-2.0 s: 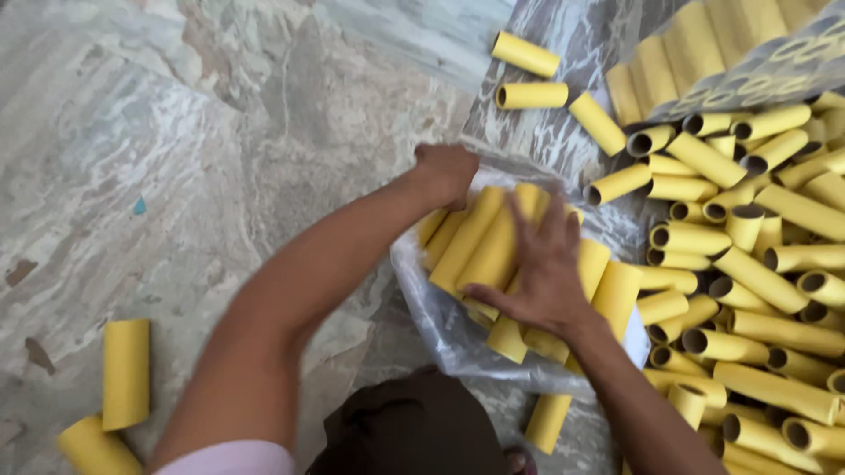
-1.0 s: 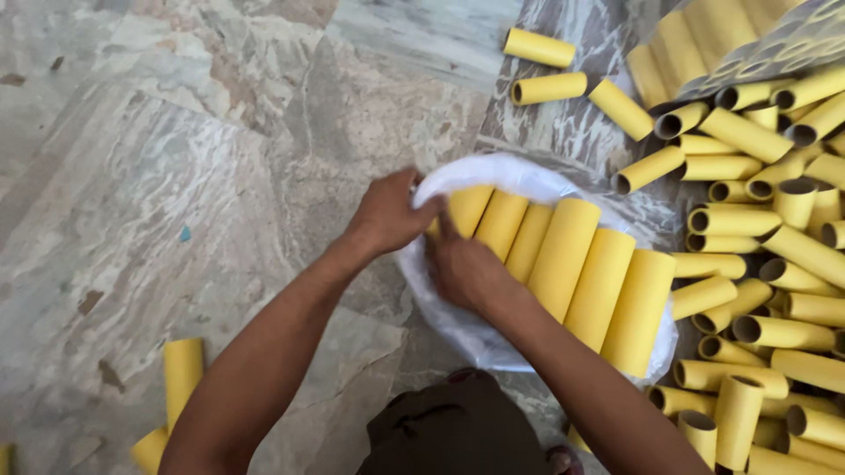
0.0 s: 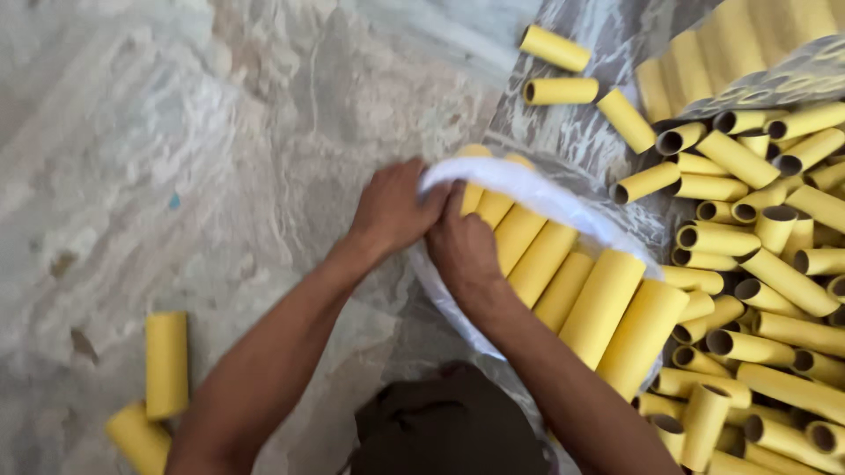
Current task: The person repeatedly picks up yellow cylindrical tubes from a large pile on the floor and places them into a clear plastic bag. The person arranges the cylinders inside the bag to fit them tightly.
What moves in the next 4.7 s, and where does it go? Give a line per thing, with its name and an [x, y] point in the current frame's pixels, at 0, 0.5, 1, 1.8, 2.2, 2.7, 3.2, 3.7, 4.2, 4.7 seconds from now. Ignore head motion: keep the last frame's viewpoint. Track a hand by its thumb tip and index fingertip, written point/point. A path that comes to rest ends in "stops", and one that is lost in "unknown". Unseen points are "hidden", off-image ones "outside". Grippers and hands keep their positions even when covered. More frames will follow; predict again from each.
clear plastic bag: [541, 264] [522, 280] [495, 250] [512, 272] [517, 279] [537, 285] [562, 284] [543, 284] [498, 279] [498, 279]
bunch of yellow tubes: [561, 270] [563, 282] [566, 267] [570, 283] [589, 280] [582, 274] [594, 282] [563, 282] [587, 296] [587, 296]
left hand: [449, 191]/[430, 178] [500, 254]/[477, 200] [647, 402]/[687, 371] [617, 369]/[673, 342] [598, 366]/[663, 338] [586, 333]/[623, 326] [656, 404]/[693, 398] [623, 405]/[660, 384] outside [643, 418]/[643, 392]
right hand: [443, 235]/[446, 209] [481, 260]/[481, 234] [669, 352]/[673, 327] [687, 414]/[682, 383] [648, 403]/[642, 378] [690, 436]/[695, 401] [771, 417]/[774, 387] outside/[770, 436] outside/[715, 458] outside

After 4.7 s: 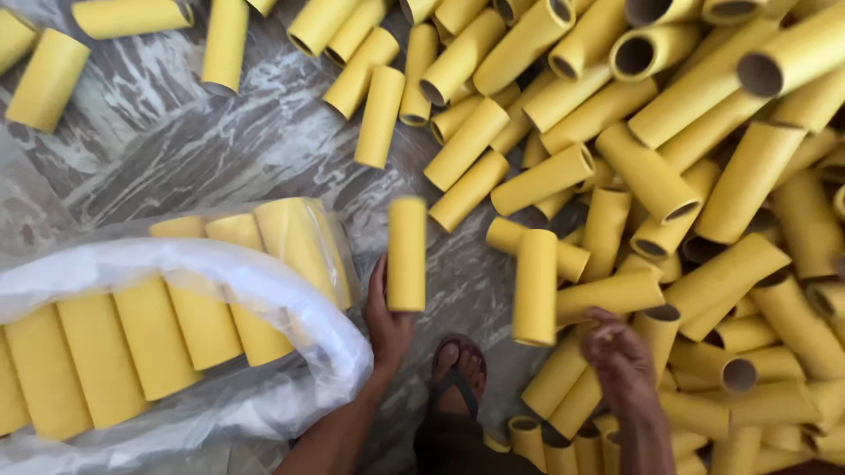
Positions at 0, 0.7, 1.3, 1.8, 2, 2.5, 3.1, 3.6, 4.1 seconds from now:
bunch of yellow tubes: [407, 253] [484, 174] [491, 226] [514, 197] [513, 220] [432, 254] [486, 239] outside [34, 322]
bunch of yellow tubes: [535, 286] [451, 244] [567, 361] [543, 266] [552, 312] [558, 270] [431, 373] outside outside
left hand: [408, 276]/[391, 250] [454, 185]/[451, 178] [455, 228]/[462, 215] [480, 191]/[494, 187] [474, 228]/[479, 212] [438, 264]/[438, 257] [506, 297]/[513, 290] outside outside/[57, 445]
right hand: [580, 337]/[587, 304] [458, 300]/[477, 256] [574, 371]/[568, 349] [580, 306]/[566, 289] [593, 322]/[587, 279] [577, 243]/[570, 215] [534, 280]/[527, 267] [411, 370]/[388, 354] [164, 434]/[97, 397]

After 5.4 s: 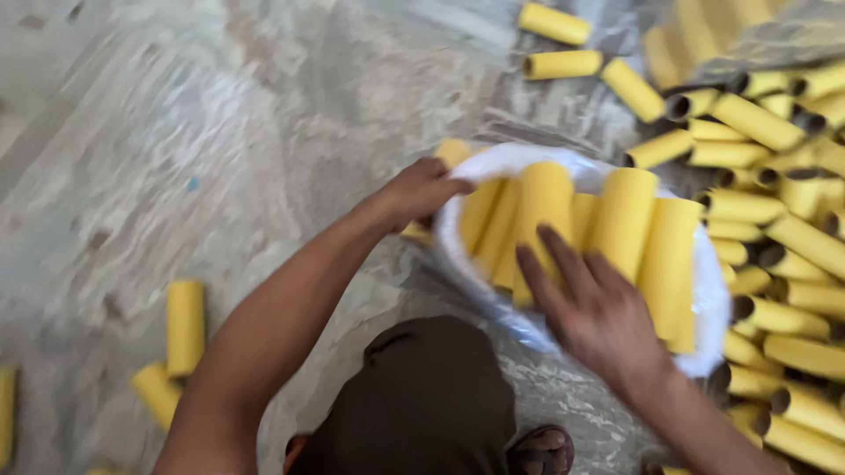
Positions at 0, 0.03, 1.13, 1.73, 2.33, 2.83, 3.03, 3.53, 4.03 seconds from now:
clear plastic bag: [574, 257] [579, 256] [580, 249] [610, 256] [595, 255] [656, 267] [655, 258] [601, 253] [634, 219]
bunch of yellow tubes: [526, 231] [524, 234] [543, 220] [546, 208] stops
bunch of yellow tubes: [643, 251] [643, 251] [643, 251] [767, 295] [752, 292] [742, 296] [731, 298] [685, 267] [685, 267]
left hand: [480, 179]/[463, 187] [481, 174]/[468, 185] [480, 164]/[456, 155] [714, 407]/[769, 303] [669, 362]/[738, 310] [720, 343]/[743, 315] [754, 378]/[760, 358] [614, 191]/[591, 171] [508, 106]/[511, 81]
right hand: [546, 296]/[521, 245] [539, 297]/[516, 246] [469, 248]/[466, 213] [777, 299]/[782, 286] [747, 305]/[754, 292] outside outside [786, 363]/[771, 333] outside

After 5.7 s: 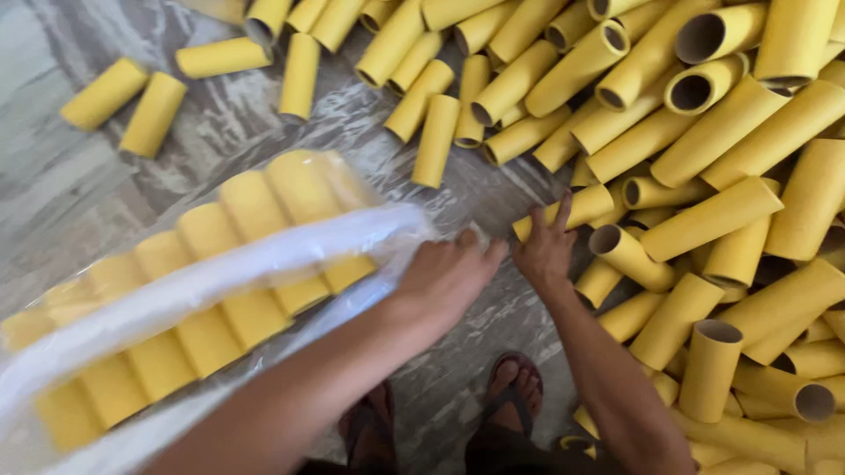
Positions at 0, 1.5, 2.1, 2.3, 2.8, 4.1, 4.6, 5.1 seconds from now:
bunch of yellow tubes: hidden [527, 220] [567, 213] [577, 190] [521, 253] [517, 316] outside outside
bunch of yellow tubes: [565, 212] [611, 312] [612, 298] [683, 248] outside [719, 376] [709, 334] [274, 288]
left hand: [460, 274]/[483, 243] [522, 247]/[528, 244] [526, 218]/[501, 185] [543, 171]/[540, 158] [489, 255]/[499, 238] [518, 348]/[520, 335] outside outside
right hand: [518, 233]/[537, 201] [647, 365]/[646, 349] [644, 311]/[643, 296] [727, 264]/[733, 240] [841, 381]/[843, 349] [729, 406]/[740, 391] [660, 322]/[670, 291] [238, 413]/[205, 389]

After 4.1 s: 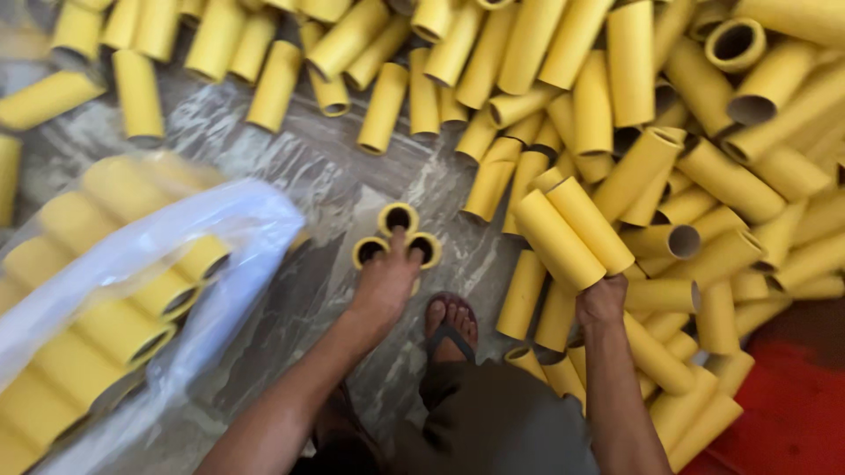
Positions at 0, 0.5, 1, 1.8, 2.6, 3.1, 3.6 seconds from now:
clear plastic bag: [139, 310] [139, 310] [139, 310] [139, 310] [28, 274] outside [3, 306]
bunch of yellow tubes: [396, 243] [245, 382] outside outside outside outside outside
bunch of yellow tubes: [573, 235] [518, 190] [70, 264] outside outside stops
left hand: [405, 270]/[405, 259] [182, 430]/[228, 395] outside outside outside outside outside
right hand: [584, 255]/[591, 241] [469, 191]/[467, 161] [40, 375]/outside outside outside outside outside

